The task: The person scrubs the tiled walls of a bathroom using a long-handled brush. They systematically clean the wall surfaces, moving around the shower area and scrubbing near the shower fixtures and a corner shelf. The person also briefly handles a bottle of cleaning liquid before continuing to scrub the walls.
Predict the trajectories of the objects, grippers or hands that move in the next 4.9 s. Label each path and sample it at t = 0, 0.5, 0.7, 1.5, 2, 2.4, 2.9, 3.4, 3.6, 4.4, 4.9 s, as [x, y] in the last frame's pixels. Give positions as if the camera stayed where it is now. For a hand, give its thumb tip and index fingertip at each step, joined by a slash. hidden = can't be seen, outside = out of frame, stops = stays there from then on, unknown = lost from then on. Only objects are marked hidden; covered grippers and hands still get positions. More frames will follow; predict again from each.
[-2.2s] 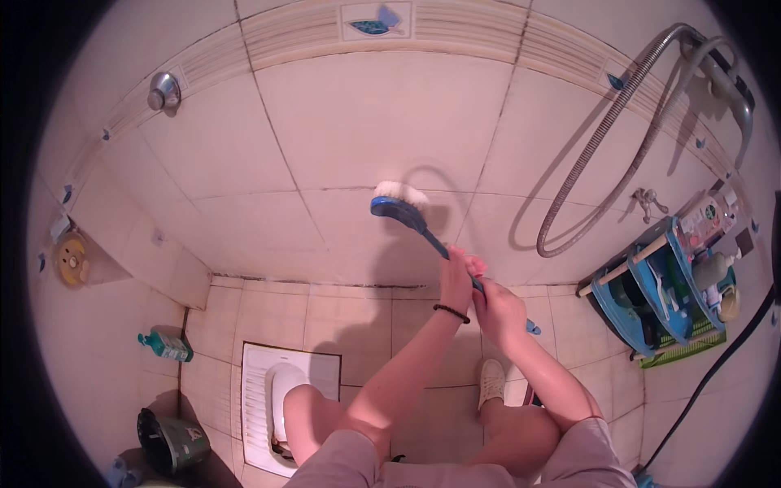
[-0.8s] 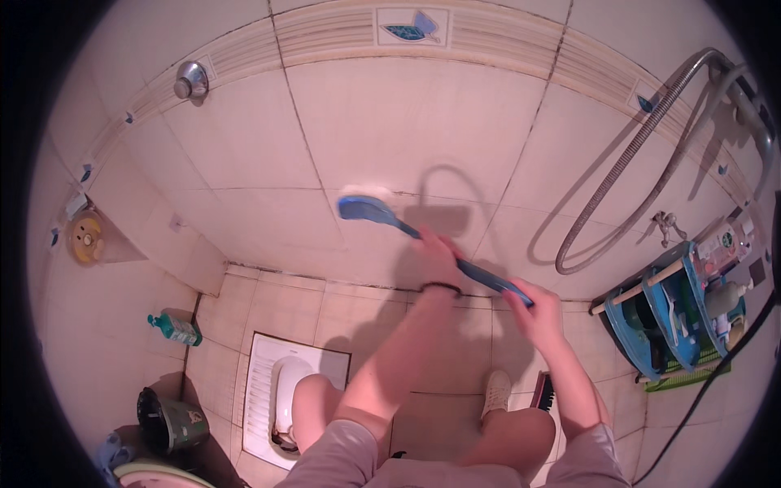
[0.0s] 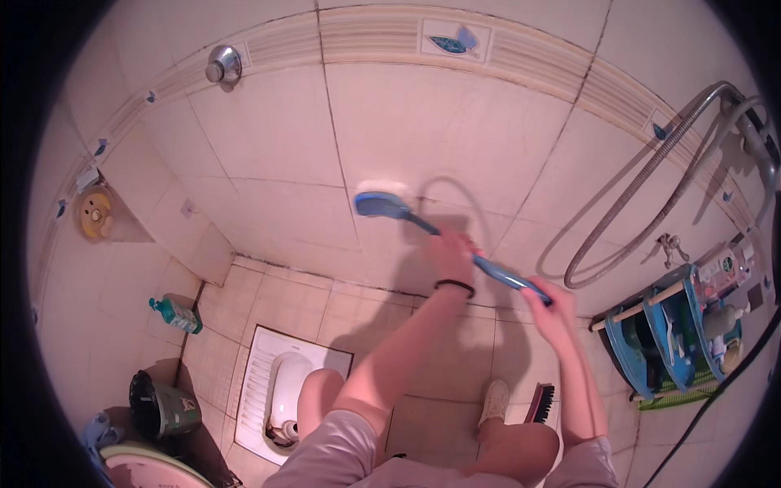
blue long-handled scrub brush: [439, 235] [427, 238] [444, 245] [515, 266] [465, 251] [408, 224] [536, 270] [496, 279] [573, 155] [526, 172] [546, 132]
left hand: [445, 220]/[458, 238] [427, 226]/[452, 241] [450, 236]/[471, 251] [528, 263]/[534, 275] [475, 242]/[485, 258] [410, 213]/[424, 227] [547, 280]/[534, 286] [511, 283]/[498, 283] [579, 170]/[561, 174] [536, 189]/[516, 187] [564, 143]/[553, 153]
right hand: [527, 289]/[530, 284] [508, 292]/[518, 288] [520, 303]/[529, 299] [574, 331]/[578, 335] [531, 308]/[536, 312] [476, 278]/[484, 283] [534, 345]/[528, 359] [500, 339]/[493, 353] [536, 255]/[523, 271] [495, 277]/[482, 304] [569, 253]/[561, 274]

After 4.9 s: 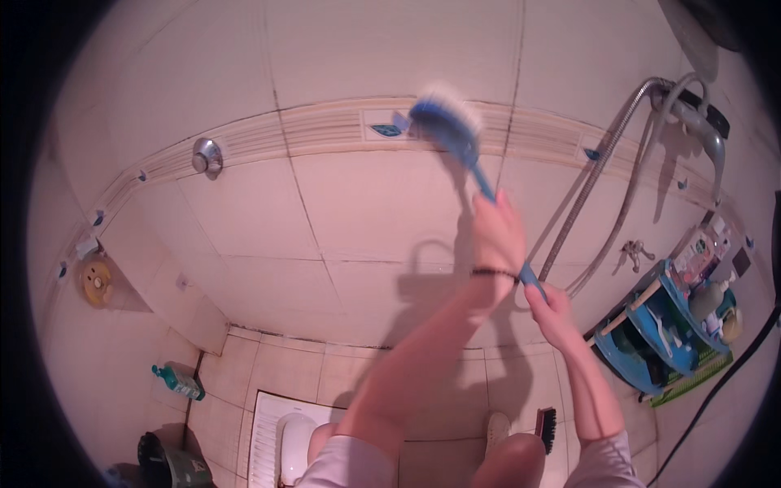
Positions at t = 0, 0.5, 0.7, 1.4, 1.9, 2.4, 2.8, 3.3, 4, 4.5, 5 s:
blue long-handled scrub brush: [482, 183] [493, 207] [574, 200] [563, 220] [373, 152] [565, 212] [473, 229] [368, 166] [331, 284] [328, 251] [436, 321]
left hand: [498, 189]/[491, 200] [536, 212]/[523, 221] [590, 200]/[581, 216] [579, 221]/[568, 232] [395, 146]/[400, 165] [575, 224]/[560, 231] [458, 300]/[462, 306] [400, 281]/[429, 292] [369, 350]/[383, 375] [354, 330]/[360, 344] [392, 360]/[375, 358]
right hand: [520, 285]/[519, 305] [570, 269]/[579, 291] [638, 280]/[644, 312] [617, 302]/[620, 334] [462, 243]/[476, 278] [579, 309]/[563, 340] [465, 309]/[436, 316] [366, 158]/[361, 185] [322, 284]/[328, 294] [317, 251]/[317, 263] [470, 292]/[454, 298]

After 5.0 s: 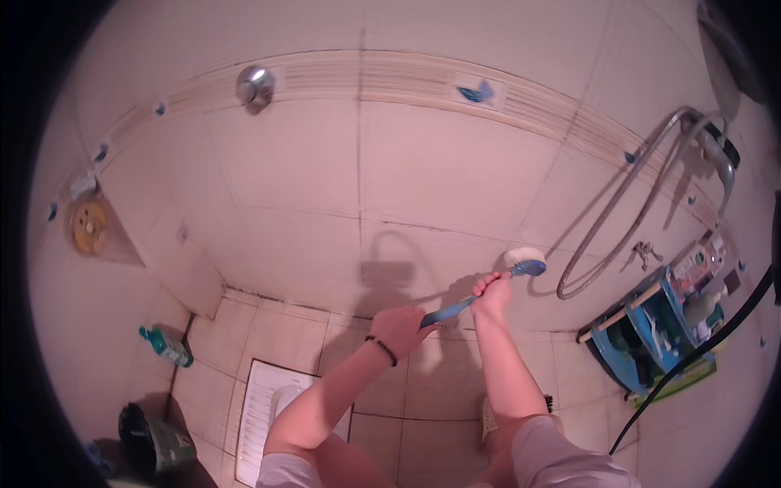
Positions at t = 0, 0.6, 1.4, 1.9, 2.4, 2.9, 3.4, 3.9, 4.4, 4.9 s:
blue long-handled scrub brush: [478, 294] [462, 283] [453, 284] [377, 289] [357, 277] [378, 285] [411, 305] [421, 286] [411, 292] [427, 310]
left hand: [437, 328]/[416, 325] [416, 316]/[386, 317] [406, 314]/[375, 318] [335, 332]/[304, 344] [322, 323]/[290, 333] [350, 338]/[319, 355] [396, 374]/[413, 395] [418, 353]/[434, 361] [411, 348]/[429, 356] [414, 357]/[426, 370]
right hand: [508, 271]/[495, 275] [482, 262]/[465, 274] [480, 255]/[464, 268] [396, 256]/[383, 268] [375, 251]/[361, 261] [392, 255]/[380, 264] [416, 295]/[404, 304] [430, 282]/[426, 290] [419, 286]/[418, 292] [427, 301]/[424, 306]

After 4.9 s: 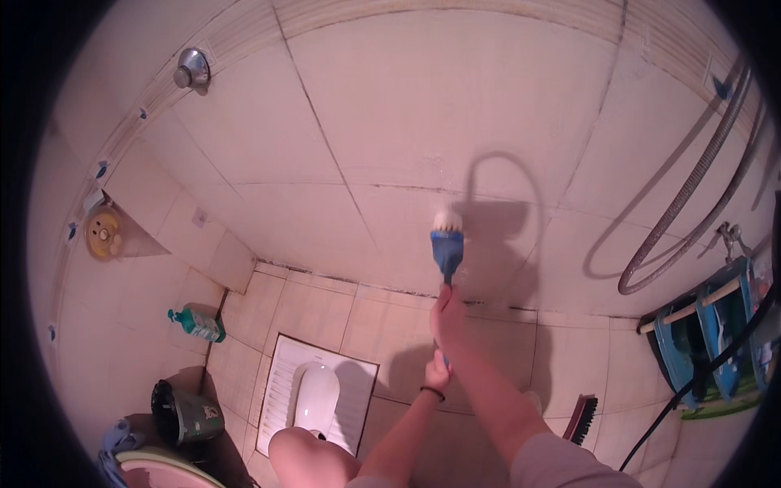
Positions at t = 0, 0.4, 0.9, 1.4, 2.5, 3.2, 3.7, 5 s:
blue long-handled scrub brush: [447, 290] [406, 267] [403, 284] [404, 293] [389, 236] [441, 266] [424, 300] [313, 234]
left hand: [432, 345]/[448, 359] [433, 337]/[439, 336] [431, 343]/[442, 337] [425, 342]/[447, 335] [424, 306]/[448, 298] [443, 331]/[471, 344] [434, 354]/[456, 375] [367, 289]/[383, 276]
right hand: [440, 283]/[439, 287] [396, 267]/[400, 272] [388, 276]/[398, 282] [392, 282]/[400, 288] [367, 228]/[378, 233] [430, 260]/[434, 265] [412, 282]/[418, 293] [302, 240]/[315, 243]

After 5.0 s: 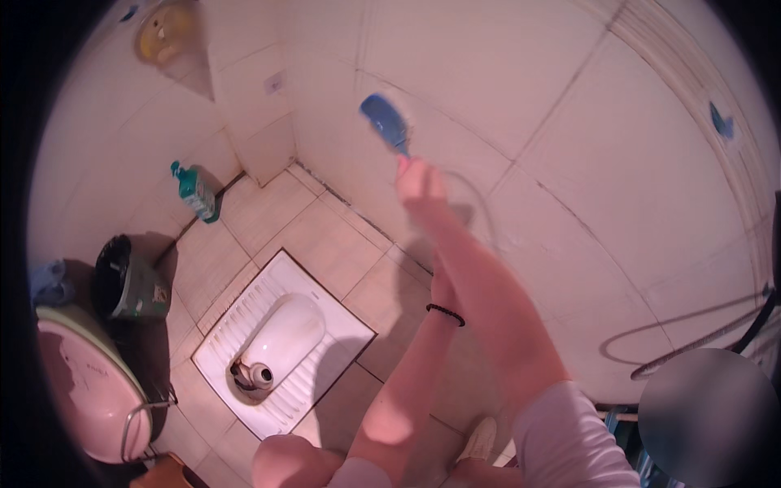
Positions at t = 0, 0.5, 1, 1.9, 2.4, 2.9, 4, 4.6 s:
blue long-handled scrub brush: [412, 177] [536, 274] [563, 340] [523, 361] [513, 343] [510, 379] [678, 415] [659, 369]
left hand: [439, 263]/[459, 258] [481, 333]/[490, 344] [509, 340]/[478, 347] [484, 363]/[456, 360] [475, 344]/[445, 334] [473, 391]/[429, 371] [685, 476]/outside [666, 407]/[559, 376]
right hand: [396, 176]/[406, 186] [556, 280]/[538, 286] [586, 333]/[572, 327] [537, 352]/[521, 354] [671, 375]/[671, 375] unknown

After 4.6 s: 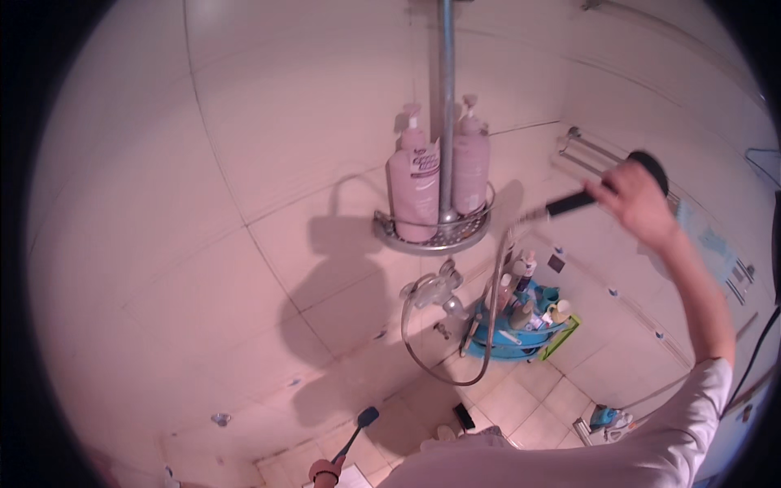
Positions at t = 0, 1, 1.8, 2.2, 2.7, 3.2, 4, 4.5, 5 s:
blue long-handled scrub brush: [349, 442] [374, 427] [375, 415] [411, 403] [462, 369] [430, 344] [433, 372] [388, 367] [379, 371]
black handheld shower head with hose: [613, 187] outside hidden hidden hidden hidden hidden hidden hidden
left hand: [344, 456]/[328, 468] [360, 449]/[352, 462] [367, 439]/[354, 453] [397, 434]/[381, 444] [442, 402]/[429, 410] [406, 402]/[398, 398] [420, 408]/[418, 414] [386, 408]/[387, 417] [374, 413]/[372, 423]
right hand: [613, 199]/[595, 179] outside [489, 190]/[491, 186] [426, 401]/[425, 406] [469, 358]/[461, 362] [438, 333]/[428, 340] [437, 361]/[428, 367] [397, 353]/[389, 359] [388, 358]/[381, 363]

